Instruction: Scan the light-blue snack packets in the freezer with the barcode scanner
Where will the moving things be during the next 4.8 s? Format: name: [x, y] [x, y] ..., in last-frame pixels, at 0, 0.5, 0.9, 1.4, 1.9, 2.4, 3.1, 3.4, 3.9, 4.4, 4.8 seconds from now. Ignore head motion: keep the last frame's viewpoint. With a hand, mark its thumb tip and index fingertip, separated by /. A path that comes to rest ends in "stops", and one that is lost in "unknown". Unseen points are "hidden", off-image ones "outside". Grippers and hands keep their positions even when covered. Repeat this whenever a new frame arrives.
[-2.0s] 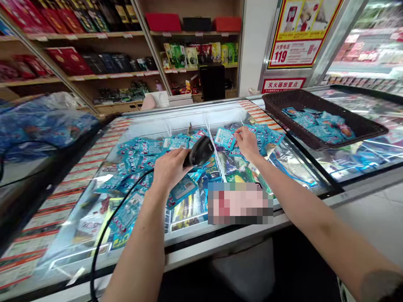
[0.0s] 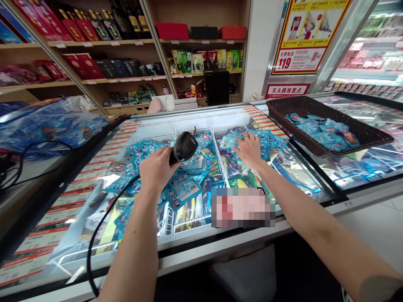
black corded barcode scanner: [183, 148] [178, 152] [168, 150] [173, 150] [177, 151] [177, 150] [199, 161] [202, 163] [203, 165] [187, 153] [177, 149]
light-blue snack packet: [195, 162] [195, 162] [195, 162] [195, 162] [195, 162] [197, 161] [226, 152] [225, 153] [225, 154] [231, 147] [230, 146]
left hand: [179, 161]/[174, 153] [175, 165]/[168, 158] [169, 162]/[161, 156] [173, 162]/[165, 156] [175, 163]/[169, 157] [176, 163]/[169, 157] [190, 172]/[190, 161] [193, 173]/[193, 163] [194, 173]/[194, 165] [184, 165]/[179, 156] [177, 161]/[169, 155]
right hand: [233, 147]/[236, 140] [227, 150]/[227, 144] [205, 160]/[206, 156] [210, 158]/[213, 153] [197, 171]/[202, 155] [198, 167]/[206, 165] [232, 144]/[227, 143] [231, 145]/[225, 143] [231, 145]/[225, 143] [229, 150]/[233, 143] [225, 152]/[227, 148]

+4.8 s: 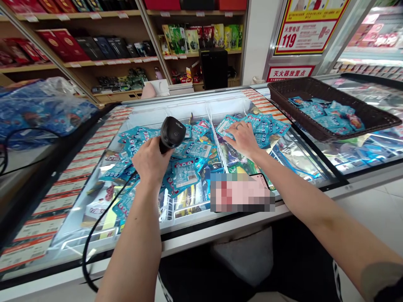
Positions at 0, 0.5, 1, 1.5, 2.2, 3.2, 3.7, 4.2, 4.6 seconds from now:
black corded barcode scanner: [171, 134] [172, 135] [193, 143] [200, 146] [186, 138] [158, 132] [161, 133] [187, 140] [199, 147]
light-blue snack packet: [199, 150] [199, 150] [212, 138] [216, 136] [221, 131] [226, 130] [226, 130] hidden hidden
light-blue snack packet: [186, 174] [186, 174] [186, 174] [186, 174] [186, 174] [186, 174] [194, 167] [222, 134] [223, 134]
left hand: [173, 147]/[164, 141] [172, 148]/[163, 141] [186, 154]/[183, 144] [190, 157]/[189, 145] [182, 152]/[176, 142] [163, 145]/[152, 142] [165, 146]/[154, 141] [181, 154]/[177, 143] [189, 158]/[190, 148]
right hand: [224, 138]/[225, 133] [205, 162]/[207, 143] [220, 147]/[215, 128] [223, 145]/[215, 125] [230, 140]/[227, 120] [211, 151]/[210, 149] [195, 173]/[195, 155] [227, 134]/[232, 135] [228, 133]/[233, 133]

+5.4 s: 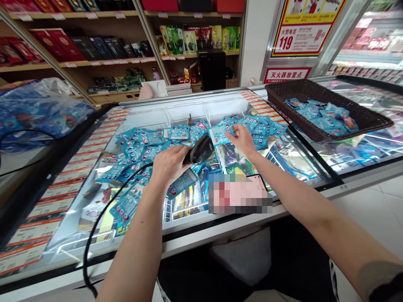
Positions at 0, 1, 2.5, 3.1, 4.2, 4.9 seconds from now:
black corded barcode scanner: [200, 150] [153, 140] [158, 143] [191, 144] [194, 147] [171, 143]
light-blue snack packet: hidden [177, 152] [195, 139] [219, 125] [220, 126] [222, 143]
left hand: [190, 161]/[191, 151] [152, 153]/[143, 145] [153, 158]/[146, 148] [183, 155]/[181, 145] [185, 159]/[185, 147] [165, 155]/[160, 147]
right hand: [225, 133]/[230, 132] [222, 142]/[223, 134] [203, 130]/[210, 130] [227, 130]/[230, 122] [229, 130]/[232, 120] [230, 134]/[231, 131]

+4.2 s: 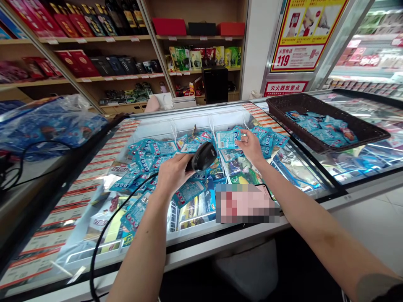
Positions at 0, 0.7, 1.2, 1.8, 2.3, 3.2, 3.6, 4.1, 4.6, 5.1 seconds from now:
black corded barcode scanner: [203, 157] [181, 153] [180, 153] [185, 155] [194, 157] [199, 158] [189, 155] [177, 152] [172, 150] [171, 150]
light-blue snack packet: [229, 139] [231, 154] [233, 154] stops
light-blue snack packet: hidden [205, 158] [205, 158] [216, 153] [221, 137] [216, 141] [233, 137] stops
left hand: [194, 168]/[194, 157] [175, 165]/[171, 157] [175, 165]/[171, 157] [179, 166]/[176, 157] [187, 168]/[186, 158] [192, 169]/[190, 159] [182, 166]/[179, 158] [175, 164]/[168, 157] [172, 163]/[163, 157] [170, 163]/[162, 156]
right hand: [235, 141]/[238, 132] [236, 145]/[237, 142] [217, 159]/[212, 158] [223, 147]/[224, 145] [228, 139]/[234, 138] [225, 144]/[231, 143] [240, 136]/[242, 133] [235, 144]/[237, 140] [218, 147]/[218, 147] [201, 152]/[199, 150]

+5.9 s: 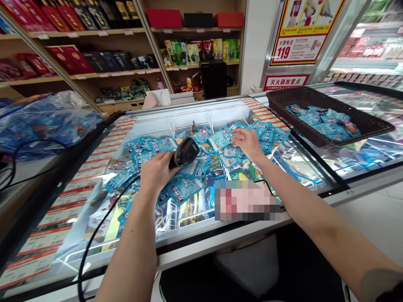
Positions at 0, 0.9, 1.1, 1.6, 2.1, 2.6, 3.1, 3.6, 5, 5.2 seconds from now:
black corded barcode scanner: [185, 153] [195, 155] [195, 155] [179, 149] [166, 151] [166, 152] [167, 152] [168, 152] [187, 152] [191, 149]
light-blue snack packet: [220, 138] [216, 136] [216, 136] [240, 129] [239, 131] [241, 132] [241, 132] [241, 132] hidden hidden
light-blue snack packet: hidden hidden hidden hidden hidden [192, 151] [192, 151] [192, 151] [227, 133] [228, 135]
left hand: [179, 165]/[175, 156] [187, 166]/[185, 156] [187, 166]/[185, 156] [175, 162]/[169, 154] [165, 162]/[156, 155] [165, 164]/[156, 158] [165, 165]/[156, 157] [165, 166]/[158, 157] [181, 164]/[177, 156] [185, 161]/[180, 154]
right hand: [232, 138]/[229, 133] [228, 137]/[231, 135] [227, 138]/[230, 136] [251, 128]/[251, 125] [244, 131]/[242, 131] [223, 149]/[220, 151] [219, 155]/[218, 156] [201, 170]/[208, 159] [231, 136]/[236, 137] [233, 133]/[236, 134]

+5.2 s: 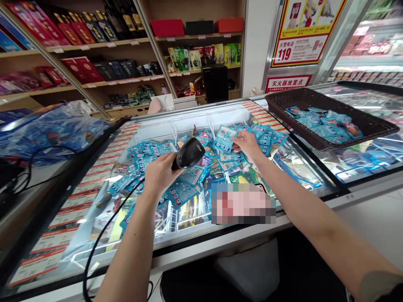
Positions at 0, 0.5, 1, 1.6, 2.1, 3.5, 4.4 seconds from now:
black corded barcode scanner: [190, 154] [201, 150] [200, 150] [200, 151] [182, 147] [169, 153] [169, 154]
light-blue snack packet: [225, 139] [222, 139] [221, 140] [222, 140] [237, 137] stops
left hand: [184, 165]/[179, 159] [196, 163]/[191, 156] [195, 163]/[190, 155] [195, 163]/[190, 156] [181, 161]/[174, 155] [167, 166]/[160, 158] [167, 167]/[160, 160]
right hand: [230, 138]/[233, 138] [227, 140]/[229, 141] [225, 142]/[228, 142] [226, 141]/[229, 143] [248, 132]/[251, 124] [206, 149]/[203, 142] [206, 145]/[209, 143]

